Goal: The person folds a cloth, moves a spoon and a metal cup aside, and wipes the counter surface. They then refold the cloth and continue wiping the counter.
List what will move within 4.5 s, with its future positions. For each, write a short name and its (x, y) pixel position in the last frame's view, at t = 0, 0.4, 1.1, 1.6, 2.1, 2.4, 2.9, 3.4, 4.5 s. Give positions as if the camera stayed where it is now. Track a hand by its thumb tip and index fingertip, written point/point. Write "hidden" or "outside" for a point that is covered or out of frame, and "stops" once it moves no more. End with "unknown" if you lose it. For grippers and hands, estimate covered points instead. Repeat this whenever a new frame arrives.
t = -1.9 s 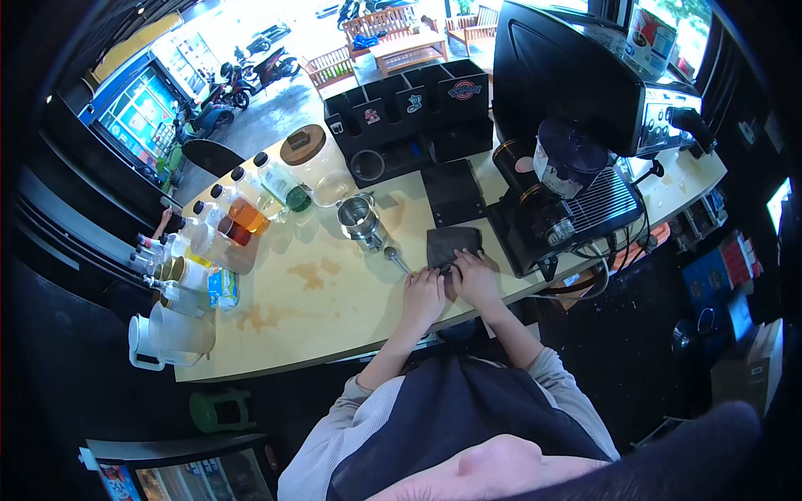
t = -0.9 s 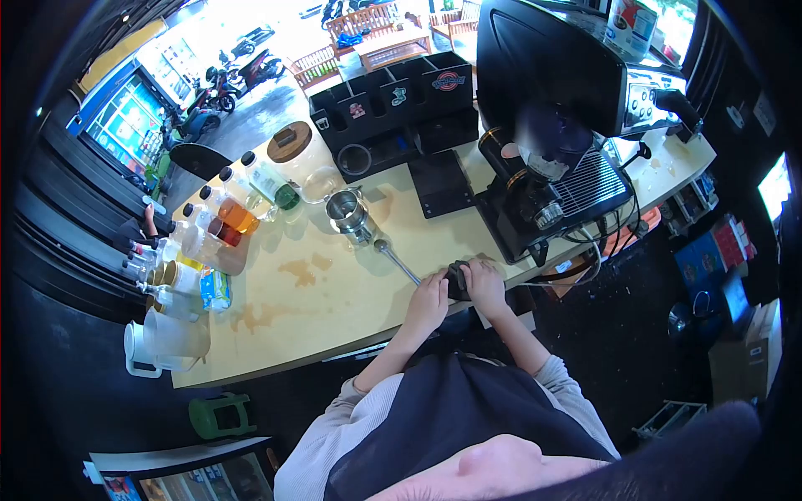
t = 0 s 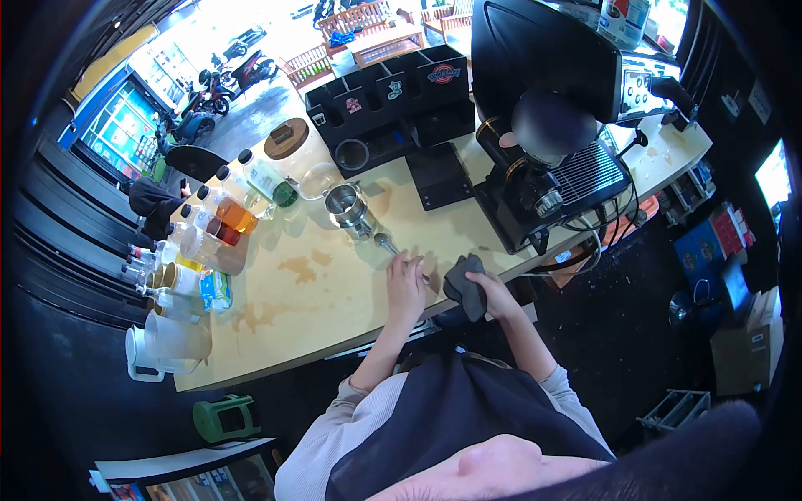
dark cleaning cloth: (465, 287) (466, 287) (454, 280) (450, 274) (458, 276) (462, 267) (457, 276) (397, 295) (379, 289)
long metal spoon: (395, 252) (400, 241) (407, 230) stops
stainless steel cup: (348, 212) (348, 212) (348, 212) (349, 208) (364, 207) (386, 204) stops
left hand: (422, 266)/(422, 257) (425, 259)/(423, 243) (401, 245)/(408, 238) (371, 235)/(366, 217) (382, 238)/(376, 220) (403, 238)/(397, 217) (405, 243)/(409, 225) (374, 270)/(389, 274) (358, 273)/(358, 268)
right hand: (466, 271)/(458, 272) (472, 268)/(463, 269) (458, 262)/(450, 262) (456, 260)/(448, 256) (468, 261)/(459, 257) (475, 258)/(463, 254) (453, 268)/(450, 261) (388, 291)/(391, 278) (385, 267)/(398, 257)

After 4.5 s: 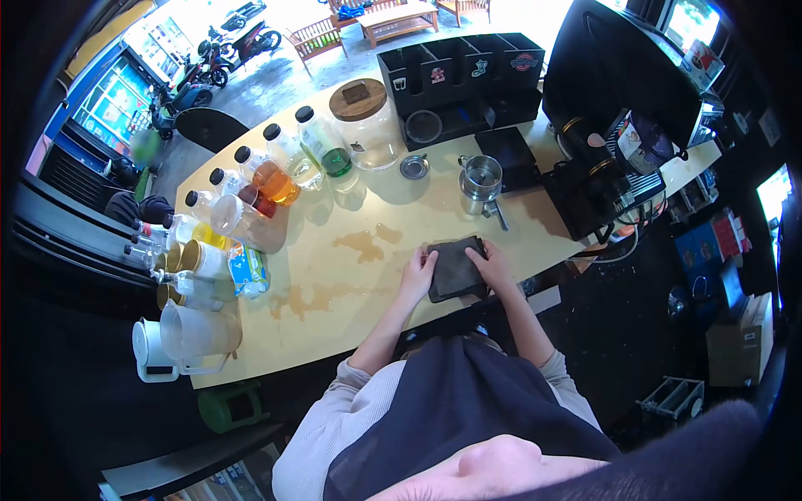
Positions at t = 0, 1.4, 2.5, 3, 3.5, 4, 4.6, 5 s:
dark cleaning cloth: (456, 269) (456, 269) (455, 263) (461, 249) (453, 232) (428, 240) (440, 280) (518, 276)
left hand: (433, 252)/(430, 247) (440, 270)/(428, 260) (419, 256)/(407, 229) (384, 267)/(370, 242) (371, 280)/(355, 255) (369, 291)/(356, 264) (375, 296)/(365, 270) (373, 297)/(363, 271)
right hand: (467, 247)/(474, 237) (477, 288)/(468, 277) (435, 287)/(441, 245) (476, 219)/(458, 219) (436, 242)/(436, 212) (422, 250)/(409, 235) (429, 292)/(420, 270) (507, 280)/(503, 263)

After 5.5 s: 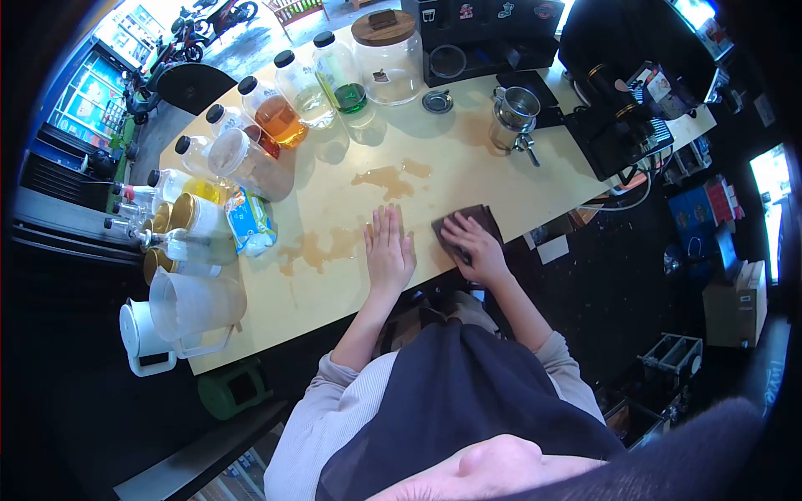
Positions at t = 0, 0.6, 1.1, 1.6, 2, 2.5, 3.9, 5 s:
dark cleaning cloth: (467, 234) (462, 240) (454, 226) (455, 199) (451, 198) (457, 209) (447, 250) (448, 228)
right hand: (461, 247)/(448, 222) (456, 259)/(441, 239) (446, 239)/(435, 225) (446, 211)/(438, 195) (441, 206)/(433, 189) (437, 225)/(429, 194) (440, 273)/(420, 255) (426, 230)/(423, 204)

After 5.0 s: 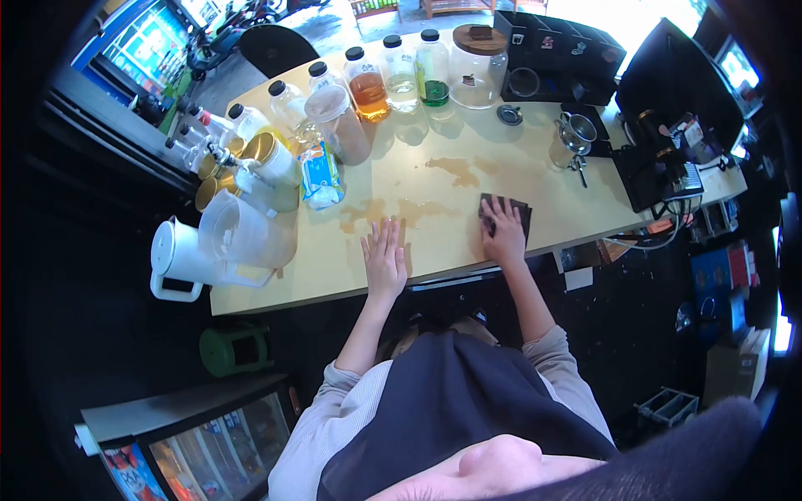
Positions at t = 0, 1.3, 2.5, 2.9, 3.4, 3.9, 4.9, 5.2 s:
dark cleaning cloth: (505, 220) (381, 277) (375, 265) (351, 273) (332, 245) (362, 272) (509, 222) (483, 235)
right hand: (486, 219)/(488, 196) (378, 299)/(360, 272) (364, 285)/(351, 254) (339, 294)/(329, 263) (317, 261)/(310, 232) (358, 292)/(339, 266) (488, 221)/(493, 200) (471, 248)/(463, 220)

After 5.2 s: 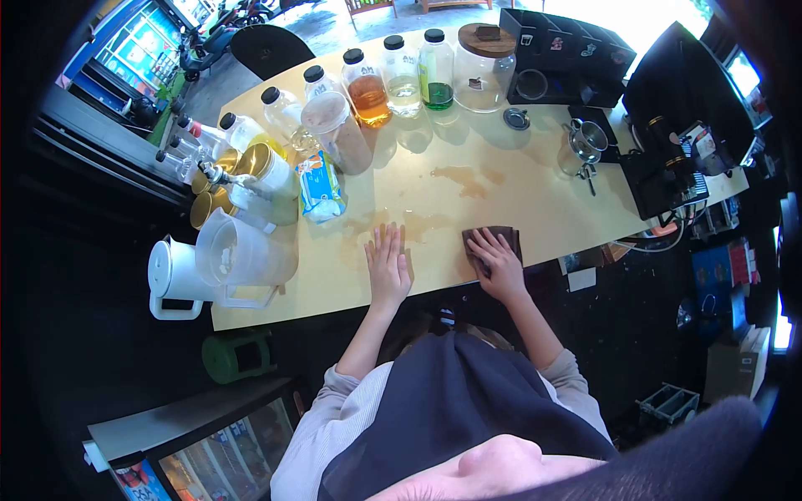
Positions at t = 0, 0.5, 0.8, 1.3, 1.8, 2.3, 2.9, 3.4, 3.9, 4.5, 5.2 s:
dark cleaning cloth: (491, 249) (484, 241) (505, 233) (490, 255) (475, 239) (482, 224) (475, 225) (479, 222) (486, 227) (482, 230) (470, 234)
right hand: (479, 262)/(471, 234) (470, 255)/(460, 230) (488, 241)/(483, 221) (478, 270)/(469, 245) (461, 254)/(452, 224) (463, 236)/(461, 208) (455, 232)/(451, 211) (456, 229)/(456, 205) (466, 238)/(461, 212) (463, 236)/(458, 217) (453, 241)/(446, 220)

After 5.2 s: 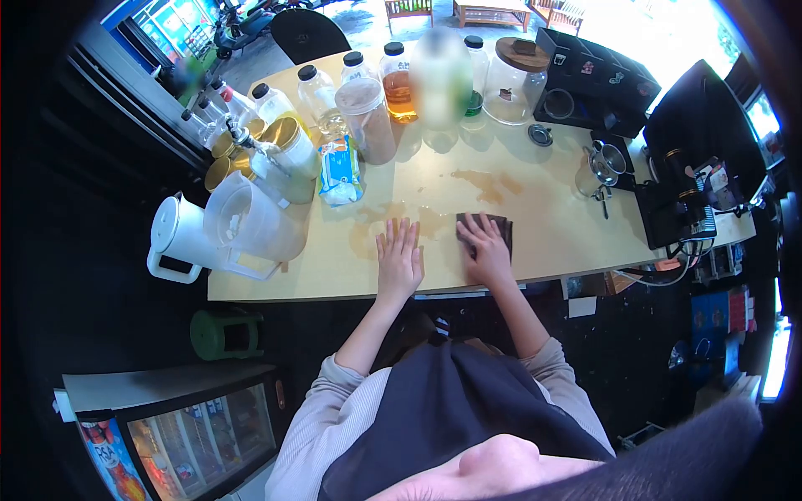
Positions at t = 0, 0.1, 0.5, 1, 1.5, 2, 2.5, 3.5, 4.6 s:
dark cleaning cloth: (484, 237) (474, 246) (479, 250) (481, 251) (467, 256) (448, 263) (463, 250) (399, 260) (420, 260)
right hand: (465, 242)/(462, 220) (455, 257)/(448, 235) (455, 259)/(455, 232) (467, 267)/(458, 250) (460, 277)/(448, 263) (439, 285)/(425, 261) (472, 251)/(469, 234) (395, 267)/(395, 252) (422, 268)/(418, 249)

